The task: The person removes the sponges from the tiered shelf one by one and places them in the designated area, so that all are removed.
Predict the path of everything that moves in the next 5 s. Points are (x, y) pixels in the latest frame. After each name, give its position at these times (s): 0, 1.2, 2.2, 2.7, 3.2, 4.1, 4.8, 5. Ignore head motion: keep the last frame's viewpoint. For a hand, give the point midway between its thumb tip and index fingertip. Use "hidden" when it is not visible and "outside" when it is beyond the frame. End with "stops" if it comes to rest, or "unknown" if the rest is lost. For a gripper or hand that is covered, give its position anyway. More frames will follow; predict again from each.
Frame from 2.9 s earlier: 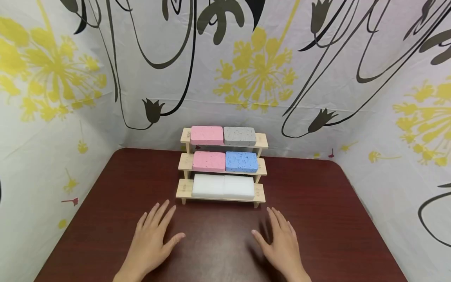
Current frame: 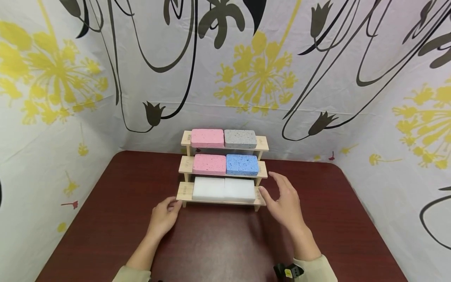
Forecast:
right hand: (269, 180) (263, 169) (266, 156) (266, 151) (263, 146) (256, 139) (252, 138) (252, 137)

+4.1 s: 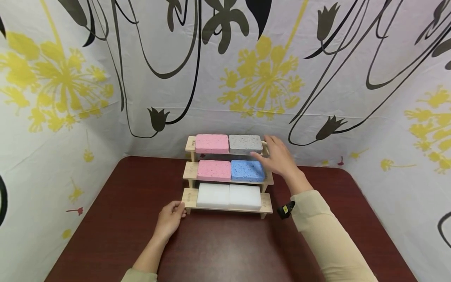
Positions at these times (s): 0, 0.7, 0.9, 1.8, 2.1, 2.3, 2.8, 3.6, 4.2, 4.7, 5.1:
gray speckled sponge: (245, 143) (245, 143) (246, 143) (251, 143) (256, 144) (258, 145) (267, 148) (278, 157) (286, 162) (295, 166) (294, 171)
right hand: (262, 144) (258, 143) (257, 142) (262, 143) (267, 143) (269, 145) (277, 149) (290, 157) (299, 162) (306, 167) (306, 172)

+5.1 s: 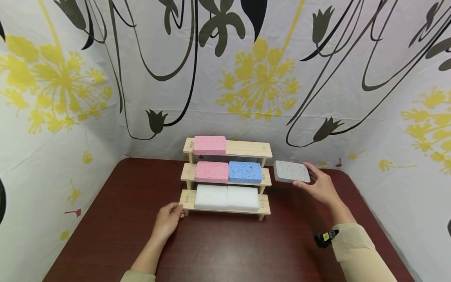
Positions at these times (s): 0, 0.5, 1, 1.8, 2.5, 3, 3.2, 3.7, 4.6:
gray speckled sponge: (292, 172) (290, 182) (287, 187) (287, 189) (282, 188) stops
right hand: (304, 173) (299, 182) (294, 186) (294, 188) (297, 172) (290, 161) (285, 158) (272, 151) (246, 145)

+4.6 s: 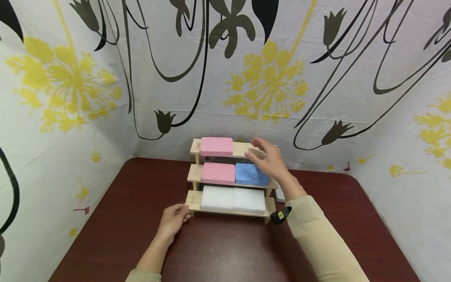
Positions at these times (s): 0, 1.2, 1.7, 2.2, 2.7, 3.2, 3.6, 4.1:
pink sponge: (216, 146) (216, 146) (217, 146) (217, 147) (222, 145) (227, 146) (232, 149) (237, 152)
right hand: (253, 147) (234, 144) (229, 150) (228, 149) (233, 144) (239, 145) (245, 149) (250, 152)

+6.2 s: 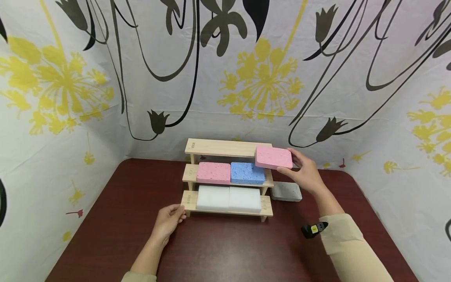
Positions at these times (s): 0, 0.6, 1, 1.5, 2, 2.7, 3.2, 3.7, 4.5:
pink sponge: (273, 158) (284, 161) (291, 161) (299, 162) (303, 170) (311, 179) (317, 184) (323, 189) (322, 192)
right hand: (287, 158) (296, 161) (302, 162) (310, 164) (314, 172) (321, 181) (327, 185) (334, 191) (332, 193)

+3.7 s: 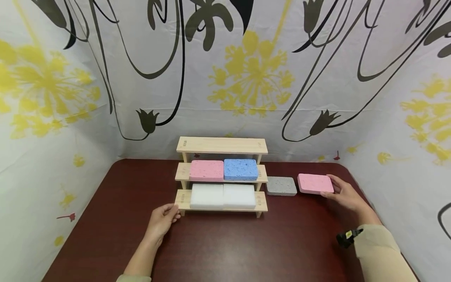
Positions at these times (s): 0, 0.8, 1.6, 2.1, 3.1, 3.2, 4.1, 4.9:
right hand: (329, 185) (326, 186) (322, 170) (313, 168) (289, 171) (288, 171) (269, 172) (259, 170)

